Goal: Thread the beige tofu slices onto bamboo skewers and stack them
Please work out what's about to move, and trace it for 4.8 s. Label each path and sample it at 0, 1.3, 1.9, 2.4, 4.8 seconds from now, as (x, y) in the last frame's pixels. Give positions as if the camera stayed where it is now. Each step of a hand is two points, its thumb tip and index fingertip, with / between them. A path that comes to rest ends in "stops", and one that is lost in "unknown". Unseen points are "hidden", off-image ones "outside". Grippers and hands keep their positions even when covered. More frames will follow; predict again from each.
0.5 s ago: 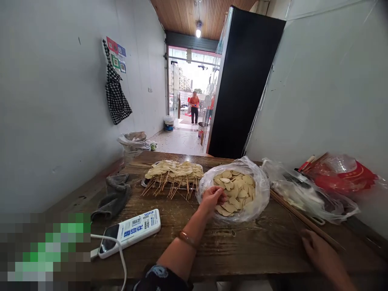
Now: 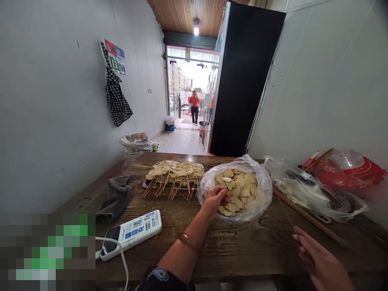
bamboo skewer: (295, 230) (252, 245) (259, 219) (263, 220) (265, 221)
left hand: (228, 189)/(227, 193) (235, 194)/(234, 196) (235, 194)/(234, 195) (236, 186)/(234, 182) (223, 182)/(227, 175)
right hand: (297, 242)/(296, 231) (251, 234)/(246, 239) (258, 222)/(254, 220) (265, 225)/(259, 221) (267, 228)/(260, 222)

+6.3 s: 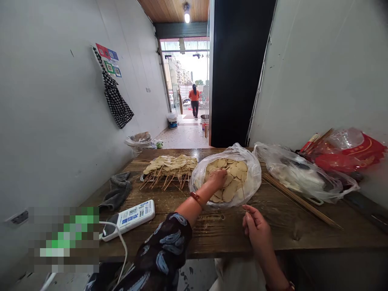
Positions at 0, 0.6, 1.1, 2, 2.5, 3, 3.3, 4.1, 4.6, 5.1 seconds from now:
bamboo skewer: (245, 205) (246, 203) (246, 204) (246, 204) (244, 203) (244, 203) (245, 203) (245, 203) (243, 203) (233, 205)
left hand: (226, 178)/(227, 177) (219, 181)/(221, 179) (217, 182)/(220, 180) (216, 186)/(218, 184) (217, 185)/(218, 184) (218, 183)/(218, 183) (218, 184)/(220, 185) (219, 183)/(221, 182) (221, 187)/(222, 183) (223, 183)/(222, 182)
right hand: (246, 211)/(243, 207) (247, 211)/(243, 207) (247, 211)/(243, 207) (245, 213)/(243, 208) (244, 211)/(242, 208) (244, 211)/(242, 207) (245, 211)/(243, 206) (245, 211)/(242, 206) (243, 212)/(240, 208) (237, 214)/(232, 210)

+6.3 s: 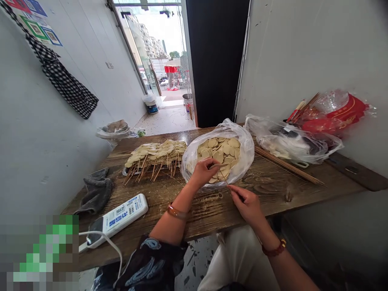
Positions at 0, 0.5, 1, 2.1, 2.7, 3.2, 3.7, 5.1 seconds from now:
beige tofu slice: (214, 165) (214, 164) (212, 164) (217, 166) (219, 167) (229, 171) (229, 169) (234, 181)
left hand: (220, 167)/(221, 167) (220, 166)/(218, 165) (219, 164)/(217, 166) (218, 168)/(221, 167) (219, 171)/(221, 171) (231, 171)/(228, 175) (231, 170)/(227, 176) (214, 165)/(212, 165)

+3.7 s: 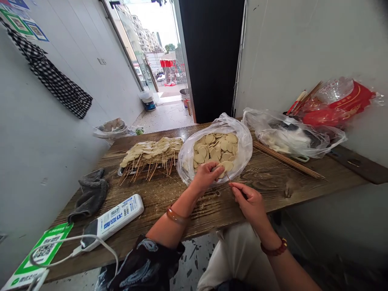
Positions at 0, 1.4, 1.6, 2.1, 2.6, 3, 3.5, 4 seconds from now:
beige tofu slice: (226, 167) (231, 179) (226, 182) stops
left hand: (227, 168)/(223, 174) (210, 163)/(209, 163) (209, 160)/(206, 158) (208, 160)/(206, 157) (209, 162)/(210, 161) (212, 164)/(213, 163) (210, 161)/(208, 161) (214, 163)/(211, 162)

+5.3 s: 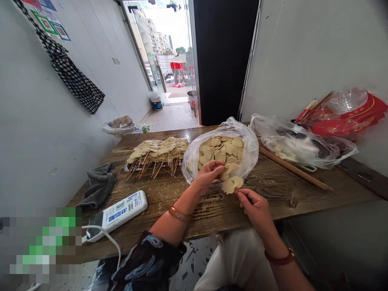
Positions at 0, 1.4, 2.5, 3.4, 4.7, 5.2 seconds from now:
bamboo skewer: (234, 187) (234, 185) (229, 186) (232, 183) (248, 181) (244, 182)
beige tofu slice: (233, 184) (231, 180) (228, 181) (231, 179) (247, 178) (243, 180)
beige tofu slice: (229, 170) (229, 168) (224, 168) (228, 166) (246, 167) (241, 170)
left hand: (227, 168)/(225, 167) (222, 164)/(225, 165) (229, 171)/(226, 169) (230, 171)/(229, 171) (225, 178)/(227, 181) (211, 165)/(212, 164)
right hand: (238, 193)/(233, 193) (239, 193)/(234, 190) (235, 195)/(229, 193) (238, 193)/(232, 190) (249, 190)/(245, 187) (245, 192)/(242, 190)

